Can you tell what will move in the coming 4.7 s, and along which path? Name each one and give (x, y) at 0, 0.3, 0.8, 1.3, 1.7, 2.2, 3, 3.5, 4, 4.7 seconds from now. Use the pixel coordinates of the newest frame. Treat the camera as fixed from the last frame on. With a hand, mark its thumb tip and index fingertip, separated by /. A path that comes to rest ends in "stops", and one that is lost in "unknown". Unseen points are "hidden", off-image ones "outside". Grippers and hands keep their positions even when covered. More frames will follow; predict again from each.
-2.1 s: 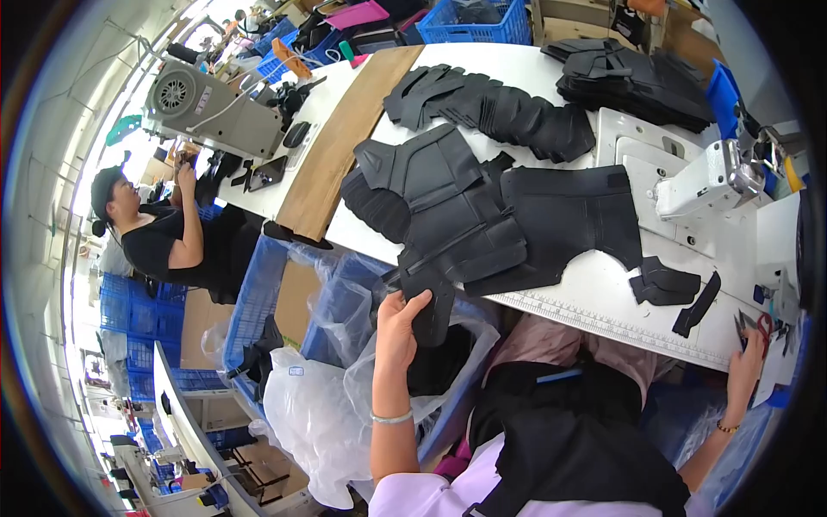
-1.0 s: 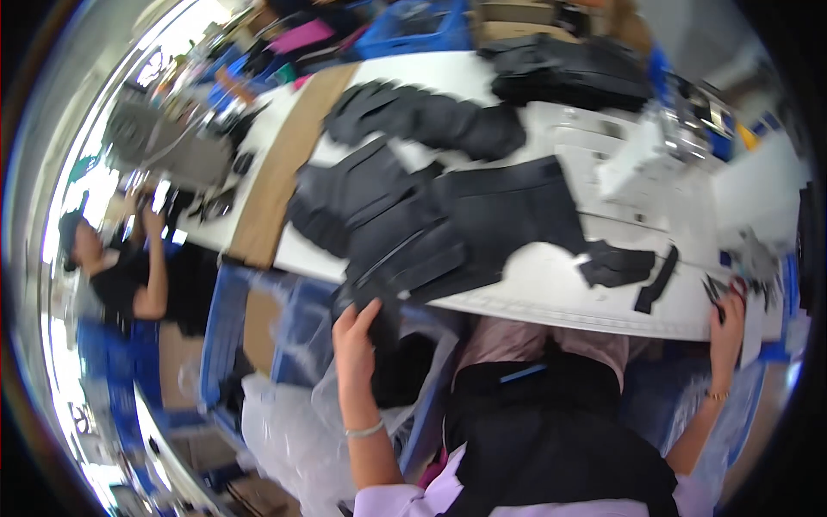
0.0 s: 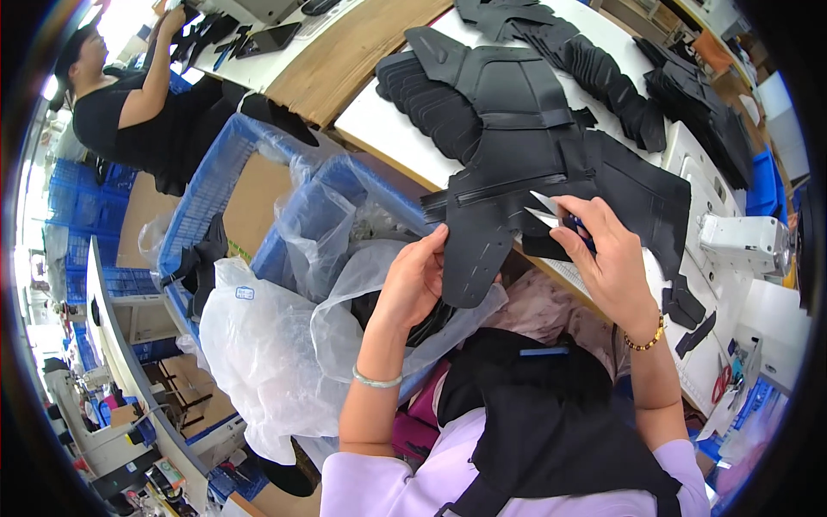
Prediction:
black stitched boot upper with zipper: (510, 158) (513, 158) (514, 157) (514, 157) (514, 157) (512, 153) (571, 29) outside (565, 315) (572, 323)
blue-handled thread snips: (569, 222) (560, 217) (561, 212) (566, 214) (566, 214) (567, 228) (671, 43) hidden (743, 280) (661, 335)
left hand: (438, 225)/(475, 238) (436, 247)/(469, 266) (429, 296)/(443, 303) (436, 286)/(442, 302) (432, 248)/(418, 240) (448, 222)/(420, 189) (570, 28)/outside unknown
right hand: (556, 233)/(563, 203) (548, 230)/(557, 203) (547, 224)/(559, 200) (548, 227)/(558, 204) (547, 228)/(558, 202) (540, 263)/(554, 218) (627, 19)/(633, 29) unknown

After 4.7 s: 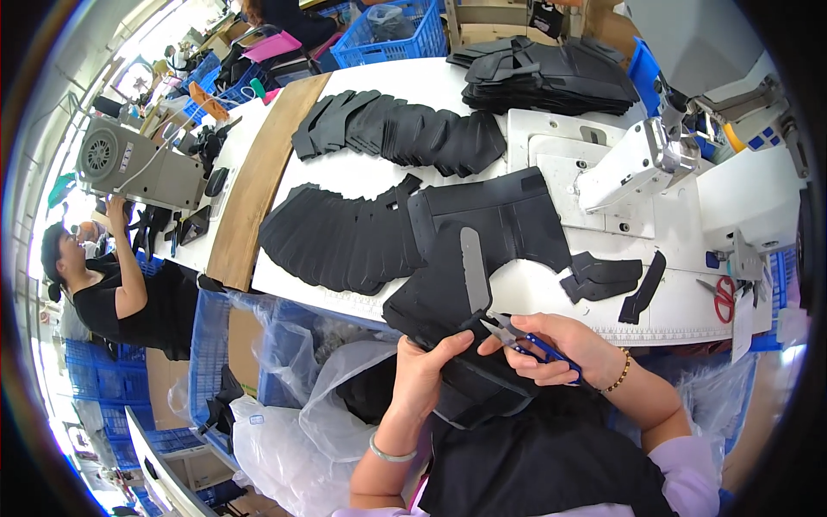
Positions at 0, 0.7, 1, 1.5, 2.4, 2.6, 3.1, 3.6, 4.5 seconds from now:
black stitched boot upper with zipper: (465, 359) (477, 359) (482, 358) (499, 357) (507, 359) (499, 361) (487, 363) (483, 362) (480, 366)
blue-handled thread snips: (527, 344) (533, 341) (537, 340) (562, 315) (547, 292) (545, 290) (535, 340) (527, 340) (528, 343)
left hand: (468, 332)/(463, 314) (484, 330)/(480, 315) (486, 325)/(482, 311) (497, 333)/(475, 287) (480, 345)/(462, 313) (487, 340)/(486, 318) (480, 322)/(483, 320) stops
right hand: (517, 315)/(483, 352) (523, 311)/(504, 348) (529, 313)/(509, 348) (542, 326)/(535, 319) (516, 296)/(531, 298) (510, 298)/(522, 298) (523, 305)/(503, 348) (514, 307)/(496, 347) (512, 312)/(496, 353)

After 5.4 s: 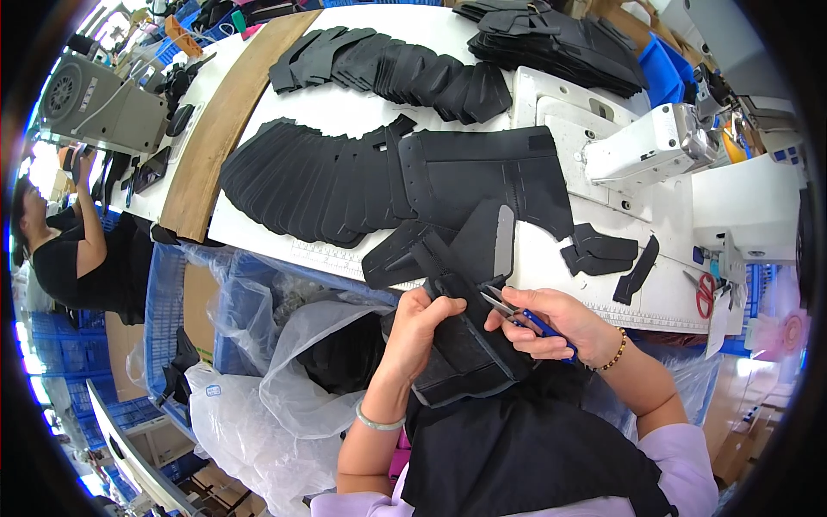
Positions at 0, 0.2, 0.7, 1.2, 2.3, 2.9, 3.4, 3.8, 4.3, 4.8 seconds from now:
black stitched boot upper with zipper: (463, 336) (463, 336) (459, 348) (455, 356) (459, 353) (439, 372) (439, 384) (466, 375) (462, 371) (461, 366)
blue-handled thread snips: (526, 319) (526, 318) (531, 323) (498, 342) (535, 326) (559, 358) (550, 370) (563, 356) (506, 376) (500, 376)
left hand: (457, 299)/(465, 299) (454, 301)/(464, 302) (466, 324)/(471, 309) (451, 321)/(450, 333) (439, 326)/(434, 339) (425, 399)/(439, 385) (429, 414)/(433, 402) (445, 363)/(445, 366) (452, 353)/(461, 343) (454, 353)/(462, 347)
right hand: (510, 285)/(493, 332) (510, 283)/(492, 331) (521, 294)/(502, 334) (488, 312)/(463, 346) (507, 335)/(504, 324) (522, 372)/(523, 382) (514, 383)/(510, 390) (574, 332)/(521, 363) (496, 345)/(470, 391) (488, 346)/(467, 387)

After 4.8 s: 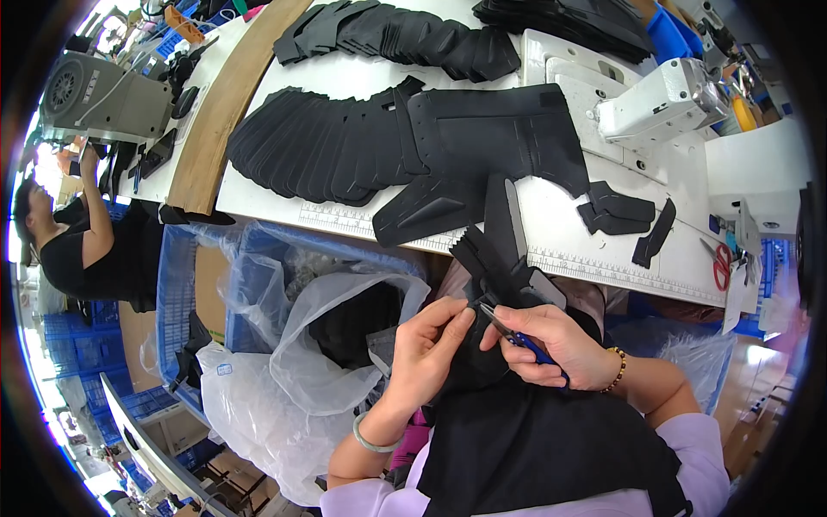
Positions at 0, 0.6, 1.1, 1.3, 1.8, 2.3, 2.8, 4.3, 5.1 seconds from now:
black stitched boot upper with zipper: (478, 330) (478, 335) (480, 336) (481, 334) (493, 339) (501, 337) (505, 332) (487, 320) (450, 314)
blue-handled thread snips: (519, 339) (526, 339) (525, 344) (523, 342) (530, 296) (521, 288) (543, 284) (545, 340) (569, 298)
left hand: (470, 315)/(479, 310) (469, 310)/(481, 307) (470, 317)/(470, 313) (471, 317)/(472, 315) (481, 313)/(481, 320) (492, 308)/(494, 314) (501, 285)/(482, 306) (464, 288)/(463, 317) (459, 349)/(438, 319)
right hand: (506, 305)/(484, 351) (519, 305)/(486, 346) (515, 309)/(495, 348) (511, 309)/(496, 347) (494, 319)/(518, 292) (514, 306)/(515, 292) (545, 293)/(533, 306) (519, 311)/(518, 353) (540, 310)/(533, 343)

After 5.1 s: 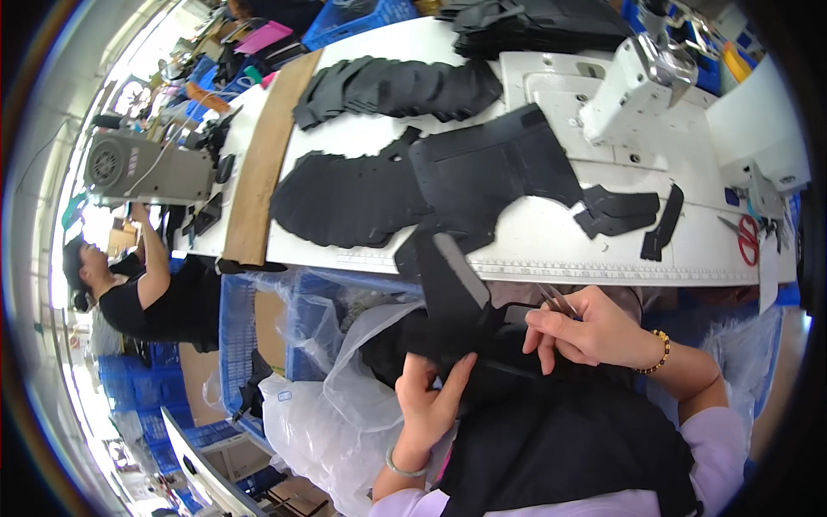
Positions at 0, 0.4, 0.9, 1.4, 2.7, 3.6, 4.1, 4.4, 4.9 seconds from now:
black stitched boot upper with zipper: (459, 330) (417, 337) (449, 288) (435, 301) (438, 296) (446, 297) (427, 310) (433, 310) (434, 306)
blue-handled thread snips: (561, 305) (555, 316) (546, 332) (622, 227) (534, 322) (532, 300) (514, 314) (503, 330) (489, 347)
left hand: (469, 359)/(449, 334) (415, 378)/(446, 367) (489, 361)/(508, 319) (458, 315)/(467, 296) (483, 306)/(470, 291) (512, 325)/(505, 309) (479, 329)/(467, 311) (486, 339)/(476, 322) (483, 341)/(475, 330)
right hand: (530, 318)/(534, 349) (493, 355)/(500, 350) (503, 279)/(506, 280) (624, 223)/(610, 209) (509, 332)/(536, 319) (507, 318)/(509, 302) (502, 326)/(487, 303) (496, 324)/(481, 321) (495, 345)/(490, 327)

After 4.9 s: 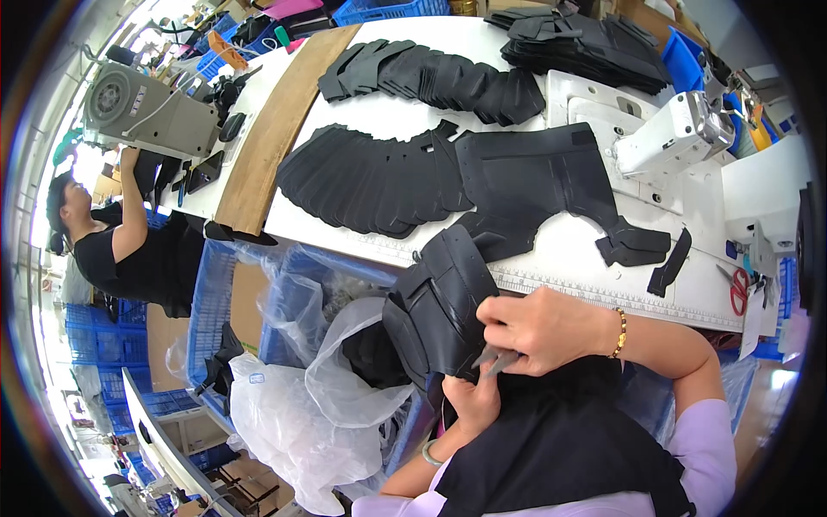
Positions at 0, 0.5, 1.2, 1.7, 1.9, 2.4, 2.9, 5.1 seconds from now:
black stitched boot upper with zipper: (446, 308) (393, 325) (421, 315) (422, 320) (421, 321) (420, 323) (390, 349) (537, 187)
blue-handled thread snips: (499, 358) (620, 367) (479, 325) (478, 327) (471, 334) (483, 323) (555, 289) (592, 311)
left hand: (490, 351)/(483, 339) (409, 341)/(404, 329) (448, 353)/(443, 341) (438, 357)/(435, 344) (443, 357)/(441, 345) (441, 355)/(436, 343) (408, 371)/(406, 356) (514, 255)/(507, 233)
right hand: (504, 356)/(504, 338) (560, 392)/(595, 377) (475, 331)/(465, 318) (462, 347)/(470, 325) (467, 351)/(476, 335) (460, 333)/(465, 322) (518, 323)/(504, 313) (583, 263)/(571, 286)

